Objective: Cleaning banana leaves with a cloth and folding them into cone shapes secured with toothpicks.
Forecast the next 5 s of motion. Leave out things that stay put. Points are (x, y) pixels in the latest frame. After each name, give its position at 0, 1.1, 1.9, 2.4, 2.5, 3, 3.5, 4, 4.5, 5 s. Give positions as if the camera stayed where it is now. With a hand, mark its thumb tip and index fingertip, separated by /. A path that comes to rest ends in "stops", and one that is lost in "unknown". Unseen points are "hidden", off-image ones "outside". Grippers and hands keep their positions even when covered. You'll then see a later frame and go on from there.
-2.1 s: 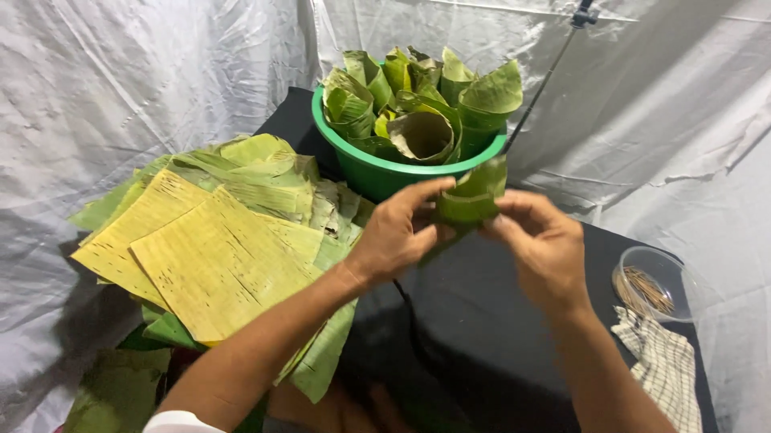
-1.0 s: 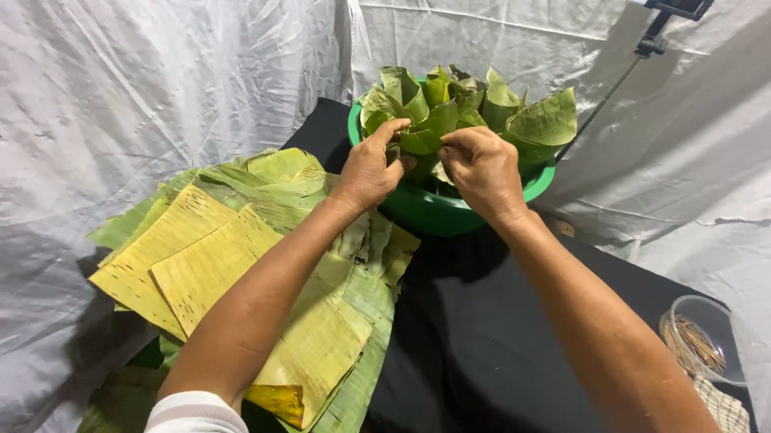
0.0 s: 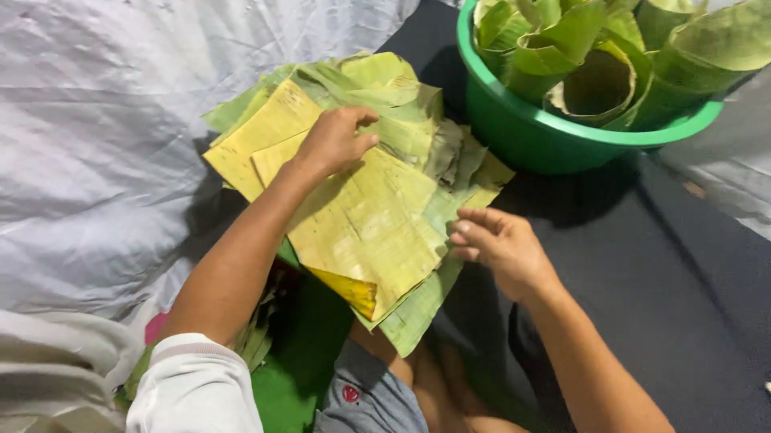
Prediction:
yellow banana leaf piece: (361, 223) (349, 212) (597, 284) (767, 406) (748, 407) (748, 419) outside (757, 409) (693, 386) (713, 373)
white checkered cloth: outside outside outside outside outside outside (595, 301) (679, 366) (739, 372) (570, 282)
left hand: (374, 140)/(377, 119) (299, 131)/(298, 123) (467, 199)/(469, 175) (540, 279)/(550, 242) (534, 285)/(543, 259) (528, 314)/(537, 275) (529, 320)/(536, 275) (539, 315)/(540, 281) (537, 313)/(540, 280) (518, 327)/(536, 301)
right hand: (460, 225)/(461, 210) (429, 267)/(455, 245) (618, 336)/(629, 331) (744, 414)/(765, 417) (750, 431)/outside outside (560, 291)/(581, 267) (636, 350)/(671, 335) (748, 374)/(762, 351) (557, 282)/(573, 259)

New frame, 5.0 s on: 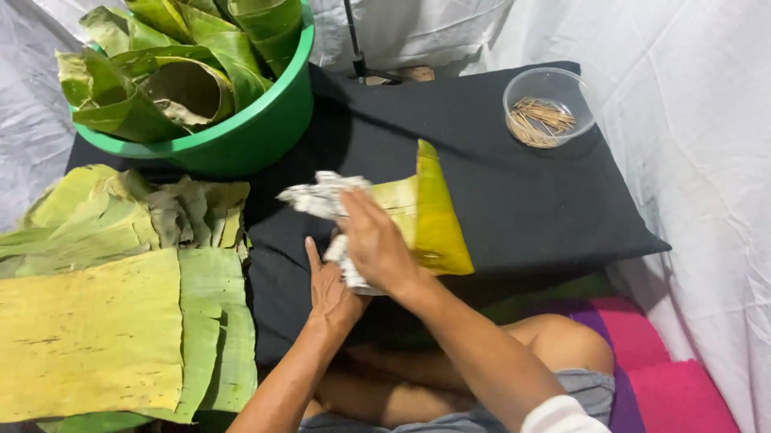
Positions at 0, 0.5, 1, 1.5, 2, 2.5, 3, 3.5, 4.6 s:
yellow banana leaf piece: (416, 216) (433, 223) (438, 218) (434, 225) (446, 219) (439, 230) (441, 220) (434, 224) (445, 219)
white checkered cloth: (337, 223) (553, 178) (389, 214) (504, 197) (386, 217) (480, 198) (432, 203) (447, 193) (439, 222)
left hand: (371, 273)/(368, 243) (374, 258)/(356, 229) (370, 254)/(356, 229) (372, 254)/(357, 230) (371, 264)/(364, 233) (386, 262)/(357, 216) (387, 271)/(354, 211) stops
right hand: (344, 225)/(341, 199) (571, 169)/(561, 149) (382, 221)/(378, 196) (494, 202)/(495, 176) (370, 232)/(371, 204) (463, 205)/(467, 179) (412, 216)/(414, 188) (455, 189)/(447, 167) (398, 235)/(402, 205)

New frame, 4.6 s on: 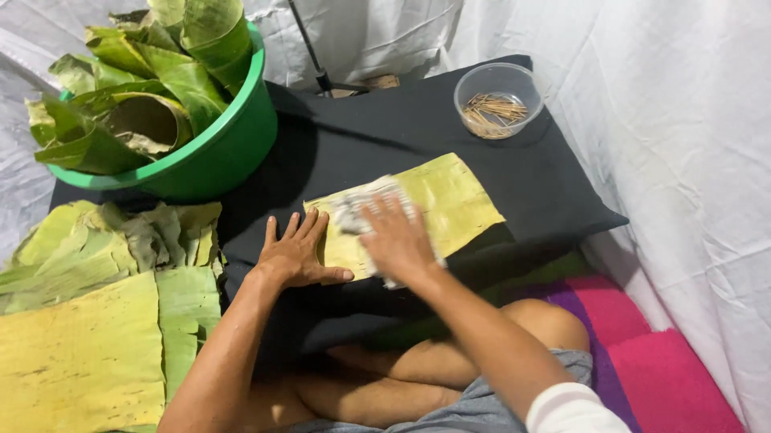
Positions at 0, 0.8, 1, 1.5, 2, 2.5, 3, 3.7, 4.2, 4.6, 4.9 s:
yellow banana leaf piece: (407, 216) (401, 225) (401, 223) (400, 223) (350, 137) (378, 194) (374, 197) (385, 189) (371, 198) (374, 197) (383, 187)
white checkered cloth: (383, 219) (512, 203) (512, 203) (512, 203) (512, 203) (502, 189) (429, 170) (340, 212) (414, 159) (391, 175) (338, 193)
left hand: (357, 274)/(323, 218) (329, 233)/(324, 225) (321, 228)/(319, 217) (300, 213)/(314, 198) (263, 191)/(274, 185) (321, 244)/(320, 239) (330, 251)/(328, 212) (331, 249)/(317, 205) (331, 253)/(313, 201) stops
right hand: (362, 237)/(364, 207) (458, 189)/(446, 165) (451, 185)/(439, 156) (446, 179)/(437, 161) (457, 129)/(453, 141) (496, 198)/(502, 166) (447, 166)/(440, 147) (322, 220)/(328, 194) (402, 165)/(411, 143) (381, 179)/(387, 158) (330, 205)/(333, 178)

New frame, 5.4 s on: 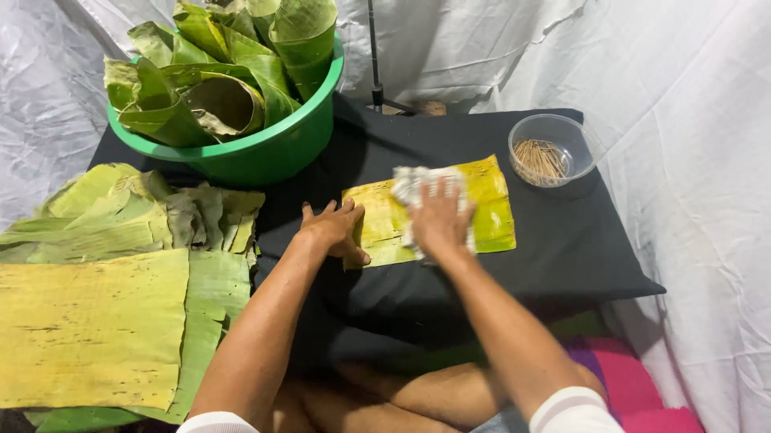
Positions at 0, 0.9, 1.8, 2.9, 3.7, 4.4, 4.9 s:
yellow banana leaf piece: (426, 214) (428, 217) (427, 214) (426, 216) (430, 223) (421, 199) (421, 252)
white checkered cloth: (434, 204) (456, 206) (439, 213) (558, 231) (568, 238) stops
left hand: (371, 262)/(361, 209) (373, 266)/(362, 215) (391, 252)/(373, 223) (387, 253)/(372, 224) (373, 225)/(371, 178) (338, 201)/(324, 212) (375, 292)/(358, 290)
right hand: (412, 207)/(426, 188) (436, 207)/(448, 187) (421, 216)/(430, 193) (553, 232)/(554, 208) (490, 191)/(464, 170) (521, 205)/(513, 201) (500, 270)/(507, 247)

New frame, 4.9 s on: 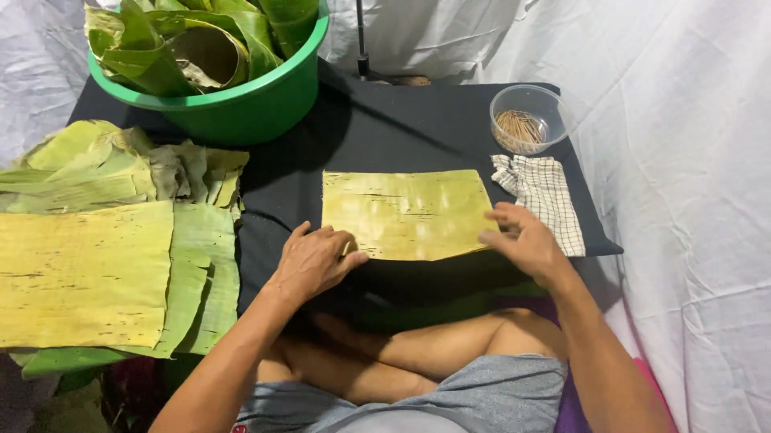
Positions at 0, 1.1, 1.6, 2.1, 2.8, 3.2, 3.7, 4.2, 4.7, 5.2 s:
yellow banana leaf piece: (407, 214) (408, 212) (408, 213) (399, 220) (408, 227) (415, 221) (416, 218) (419, 233) (413, 216) (399, 177)
left hand: (363, 254)/(346, 253) (411, 230)/(394, 202) (412, 214)/(396, 212) (393, 185)/(394, 190) (401, 215)/(410, 187) (407, 210)/(412, 186) (394, 195)/(398, 189) (390, 228)/(391, 213) (380, 222)/(383, 198) (397, 198)/(378, 180)
right hand: (481, 234)/(488, 214) (472, 197)/(477, 187) (465, 218)/(466, 187) (472, 243)/(450, 220) (478, 246)/(467, 233) (507, 230)/(495, 221) (500, 222)/(491, 216) (493, 265)/(475, 245) (511, 259)/(521, 228) (438, 227)/(437, 207)

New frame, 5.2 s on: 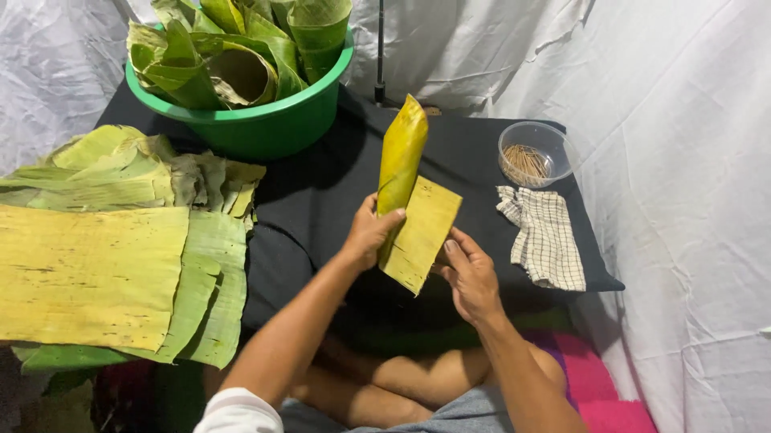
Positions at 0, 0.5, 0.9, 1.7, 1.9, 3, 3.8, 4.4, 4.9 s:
yellow banana leaf piece: (406, 192) (418, 184) (430, 211) (412, 246) (414, 251) (393, 238) (394, 228) (401, 235) (437, 215)
left hand: (403, 212)/(385, 194) (420, 224)/(407, 196) (414, 212)/(415, 202) (429, 235)/(410, 179) (419, 262)/(414, 183) (393, 232)/(370, 190) (397, 231)/(370, 170) (405, 241)/(385, 184) (445, 224)/(434, 189)
right hand: (442, 243)/(441, 224) (414, 224)/(430, 200) (443, 221)/(429, 221) (421, 234)/(409, 227) (422, 222)/(410, 224) (424, 249)/(410, 218) (459, 224)/(446, 223) (429, 245)/(433, 230) (538, 178)/(539, 170)

